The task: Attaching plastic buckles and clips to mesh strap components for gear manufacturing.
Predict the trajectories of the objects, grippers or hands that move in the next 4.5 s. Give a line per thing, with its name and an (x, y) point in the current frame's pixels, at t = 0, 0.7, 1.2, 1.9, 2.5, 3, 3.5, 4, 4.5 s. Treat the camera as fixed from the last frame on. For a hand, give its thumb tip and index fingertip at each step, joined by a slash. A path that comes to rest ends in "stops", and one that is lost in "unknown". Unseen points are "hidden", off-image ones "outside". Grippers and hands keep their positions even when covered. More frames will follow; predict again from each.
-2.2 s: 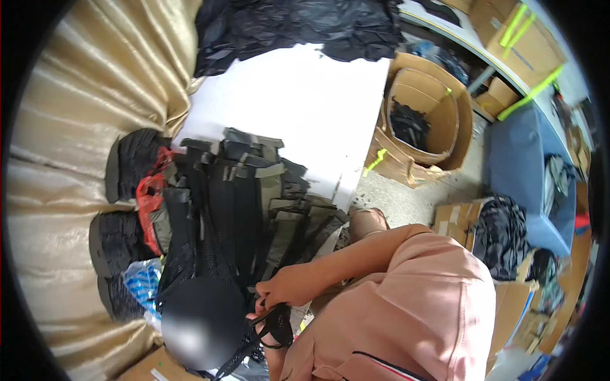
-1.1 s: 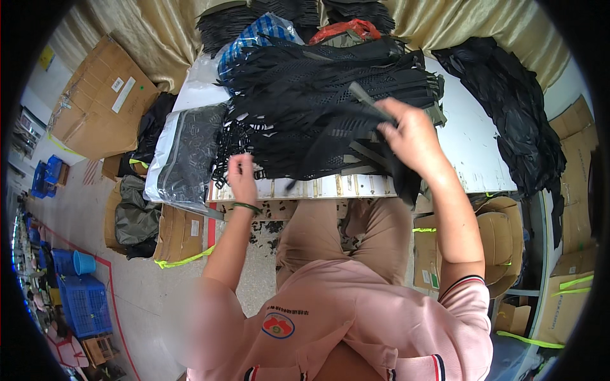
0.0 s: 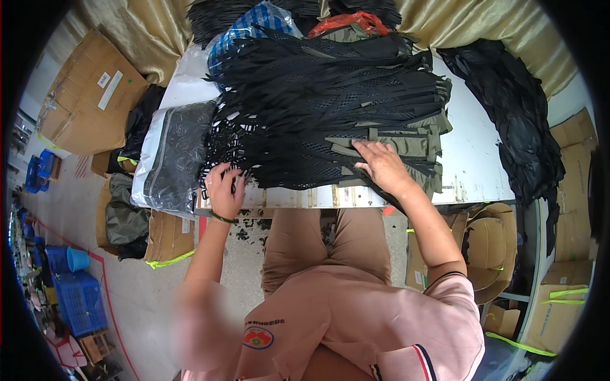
black and olive mesh strap: (351, 160) (326, 242) (325, 252) (323, 249) (319, 242) (324, 243) (325, 245) (325, 250) (326, 252)
black plastic buckle: hidden hidden hidden (229, 190) (233, 184) (265, 211) (280, 221) (282, 224) (286, 228)
left hand: (243, 181)/(240, 174) (263, 224)/(267, 223) (268, 230)/(264, 232) (235, 194)/(227, 188) (234, 192)/(230, 183) (258, 212)/(263, 212) (272, 215)/(277, 216) (277, 217)/(280, 219) (281, 220)/(287, 222)
right hand: (361, 165)/(357, 143) (355, 260)/(351, 238) (310, 240)/(304, 221) (273, 223)/(271, 221) (277, 211)/(277, 213) (289, 213)/(285, 213) (290, 225)/(285, 226) (290, 229)/(292, 228) (293, 234)/(295, 234)

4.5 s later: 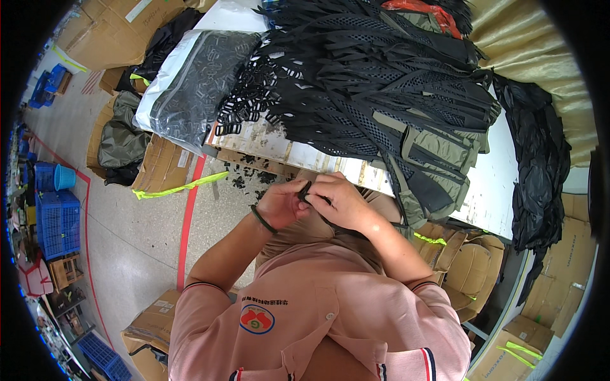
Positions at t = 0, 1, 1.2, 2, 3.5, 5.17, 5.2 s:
black and olive mesh strap: (343, 231) (358, 226) (359, 227) (360, 219) (333, 223) stops
black and olive mesh strap: (411, 177) (411, 177) (411, 177) (411, 177) (337, 202) (343, 213) (343, 213)
black plastic buckle: (304, 191) (301, 183) (303, 185) (310, 197) (276, 199) hidden hidden
black plastic buckle: hidden hidden hidden hidden (232, 130) (309, 169) (309, 170)
left hand: (301, 180)/(308, 185) (300, 174)/(297, 174) (299, 179)/(296, 177) (315, 207)/(313, 195) (236, 139)/(229, 125) (304, 179)/(304, 166) (304, 179)/(304, 166)
right hand: (313, 200)/(315, 201) (305, 194)/(306, 188) (304, 193)/(312, 183) (312, 177)/(312, 181) (301, 182)/(294, 174) (317, 173)/(310, 171) (317, 173)/(310, 171)

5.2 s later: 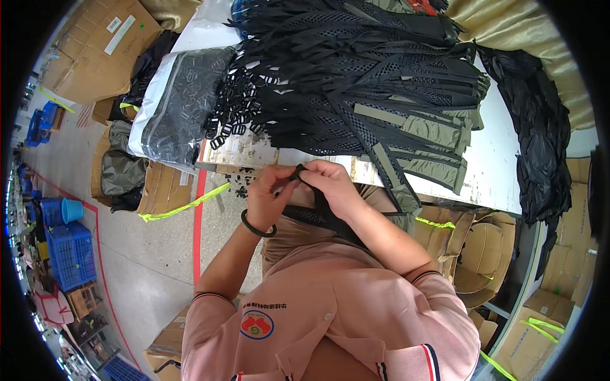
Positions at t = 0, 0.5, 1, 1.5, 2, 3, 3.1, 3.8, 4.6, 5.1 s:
black and olive mesh strap: (338, 211) (339, 218) (351, 217) (351, 218) (349, 218) (328, 216) (328, 216) (328, 216) hidden hidden
black and olive mesh strap: (379, 156) (379, 156) (379, 156) (379, 156) (379, 156) (339, 211) (340, 209) (337, 204) (348, 215) (348, 211)
black plastic buckle: (297, 173) (293, 177) (297, 187) (302, 191) (307, 201) hidden hidden hidden hidden hidden
black plastic buckle: hidden hidden hidden hidden hidden hidden hidden (220, 140) (292, 179) (300, 180)
left hand: (295, 183)/(292, 171) (288, 182)/(288, 173) (292, 180)/(291, 181) (307, 203)/(299, 187) (304, 212)/(304, 202) (281, 174)/(288, 172) (283, 180)/(289, 175) (225, 143)/(223, 139) (284, 173)/(294, 173) (293, 176)/(305, 179)
right hand: (304, 176)/(298, 175) (303, 188)/(300, 182) (302, 197)/(304, 188) (307, 193)/(315, 184) (303, 188)/(302, 189) (340, 227)/(338, 205) (314, 202)/(314, 183) (289, 181)/(288, 178) (301, 186)/(296, 184) (309, 184)/(308, 177)

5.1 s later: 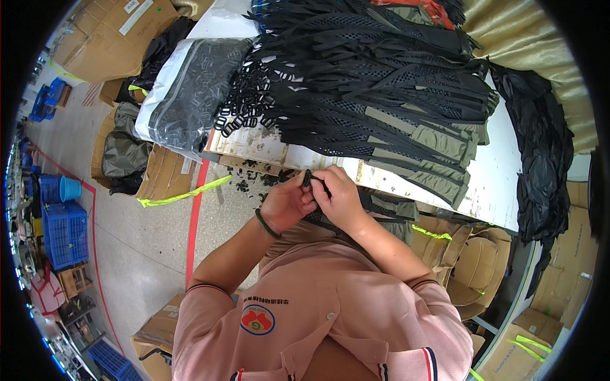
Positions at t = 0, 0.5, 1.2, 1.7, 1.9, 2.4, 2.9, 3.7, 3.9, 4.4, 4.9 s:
black and olive mesh strap: (353, 213) (353, 217) (361, 213) (364, 211) (363, 211) (363, 213) (363, 231) (366, 235) (365, 238) (367, 237) (370, 230)
black plastic buckle: (307, 178) (301, 185) (315, 185) (316, 184) (316, 182) (320, 181) (320, 190) (320, 203) (320, 207) (317, 195) (322, 192)
left hand: (300, 174)/(312, 178) (296, 171)/(299, 178) (312, 189)/(307, 186) (316, 203)/(311, 181) (316, 198)/(311, 181) (319, 202)/(317, 183) (317, 207)/(322, 199) (315, 219)/(324, 212) (317, 225)/(321, 213) (311, 193)/(305, 187) (320, 209)/(314, 194)
right hand: (316, 182)/(316, 176) (313, 190)/(311, 185) (314, 194)/(321, 185) (319, 188)/(329, 184) (318, 184)/(331, 179) (321, 185)/(334, 181) (327, 190)/(320, 190) (330, 212)/(325, 208) (330, 203)/(332, 200) (330, 204)/(334, 196) (325, 202)/(334, 201)

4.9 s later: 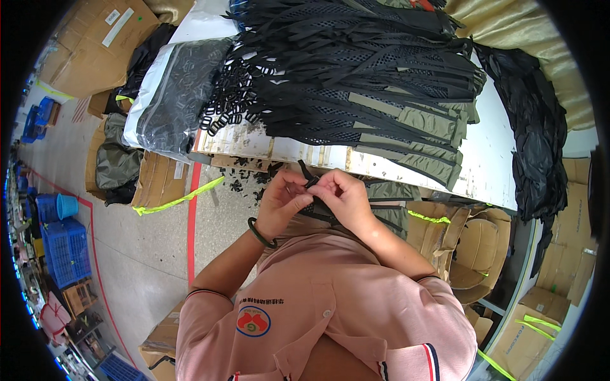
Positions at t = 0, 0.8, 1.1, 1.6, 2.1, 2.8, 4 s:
black and olive mesh strap: (360, 214) (354, 218) (340, 206) stops
black and olive mesh strap: hidden (369, 151) (369, 151) (373, 149) (370, 179) (333, 214) (339, 200)
black plastic buckle: (311, 182) (316, 179) (274, 178) (272, 174) hidden hidden hidden
left hand: (310, 199)/(303, 184) (317, 198)/(314, 190) (286, 192)/(274, 184) (258, 191)/(247, 188) (312, 159)/(321, 149) (280, 184)/(277, 180) (279, 169)/(279, 158)
right hand: (314, 191)/(324, 190) (319, 182)/(317, 179) (334, 207)/(330, 197) (386, 167)/(390, 156) (385, 181)/(388, 178) (287, 190)/(286, 178) (292, 177)/(291, 175)

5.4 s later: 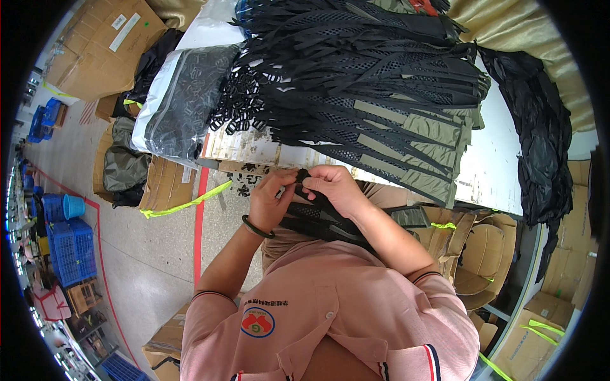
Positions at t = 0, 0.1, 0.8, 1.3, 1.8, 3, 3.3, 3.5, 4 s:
black and olive mesh strap: (346, 213) (346, 214) (357, 210) (361, 211) (355, 218) (324, 202) stops
black and olive mesh strap: (373, 164) (373, 164) (373, 164) (373, 164) (373, 164) (346, 195) (346, 195) (347, 194) (345, 206)
black plastic buckle: (299, 177) (299, 178) (307, 189) (314, 191) (311, 198) hidden hidden hidden hidden
black plastic buckle: hidden hidden hidden hidden hidden hidden (241, 125) (240, 123) (284, 164)
left hand: (292, 184)/(293, 178) (290, 185)/(292, 180) (300, 181)/(298, 183) (316, 202)/(312, 191) (313, 209)/(311, 199) (274, 152)/(272, 157) (245, 130)/(242, 119) (246, 130)/(243, 120) (284, 165)/(284, 157)
right hand: (306, 183)/(302, 183) (309, 178)/(305, 175) (310, 195)/(314, 186) (316, 187)/(326, 181) (314, 185)/(314, 187) (303, 169)/(301, 166) (297, 170)/(293, 164) (298, 169)/(294, 163) (309, 172)/(303, 173)

